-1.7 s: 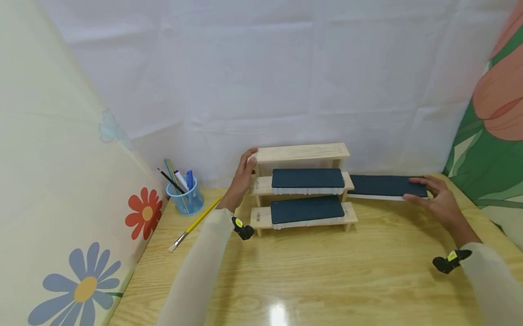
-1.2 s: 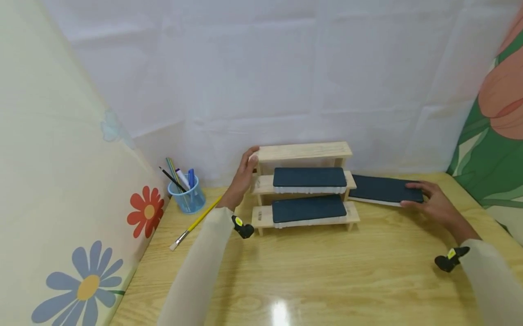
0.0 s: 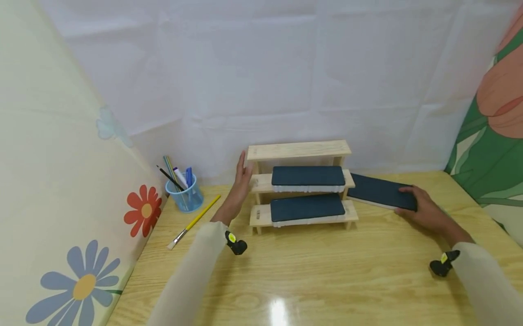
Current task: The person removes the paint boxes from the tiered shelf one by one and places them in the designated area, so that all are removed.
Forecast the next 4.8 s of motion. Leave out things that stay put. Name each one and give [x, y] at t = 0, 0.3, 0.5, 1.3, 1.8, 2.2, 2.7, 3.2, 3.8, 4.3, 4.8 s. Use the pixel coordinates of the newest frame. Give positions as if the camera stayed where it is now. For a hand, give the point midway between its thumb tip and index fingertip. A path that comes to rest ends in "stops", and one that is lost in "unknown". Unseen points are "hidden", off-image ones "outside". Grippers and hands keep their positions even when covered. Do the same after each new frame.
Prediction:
dark blue paint box: [307, 177] [307, 177] [307, 177] [307, 177] [308, 177] [308, 174] [315, 169] [335, 168] [361, 170] [380, 175] [396, 181]
left hand: [232, 159] [238, 174] stops
right hand: [378, 198] [378, 198] [377, 196] [332, 170] [317, 179] [317, 174] [327, 170] [348, 170] [374, 174] [393, 179] [410, 185]

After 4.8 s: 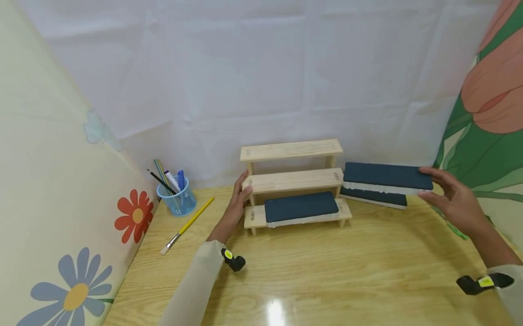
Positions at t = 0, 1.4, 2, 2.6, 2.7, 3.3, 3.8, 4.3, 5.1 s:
dark blue paint box: [387, 177] [386, 209] [383, 213] stops
dark blue paint box: [302, 208] [302, 208] [302, 208] [302, 208] [302, 208] [302, 208] [301, 208] [301, 210] [335, 200]
left hand: [232, 178] [232, 178] [230, 184] [234, 205] [235, 208] stops
right hand: [400, 181] [395, 213] [385, 220] [383, 213] [379, 208] [322, 206] [309, 207] [313, 211] [349, 203]

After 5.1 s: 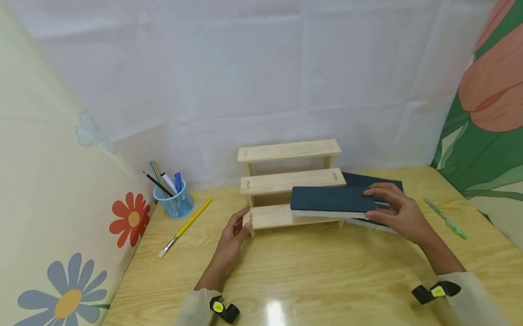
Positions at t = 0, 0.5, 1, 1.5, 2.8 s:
dark blue paint box: [333, 200] [361, 205] [378, 215] [394, 230] [389, 242]
right hand: [348, 203] [376, 210] [395, 220] [411, 234] [400, 247]

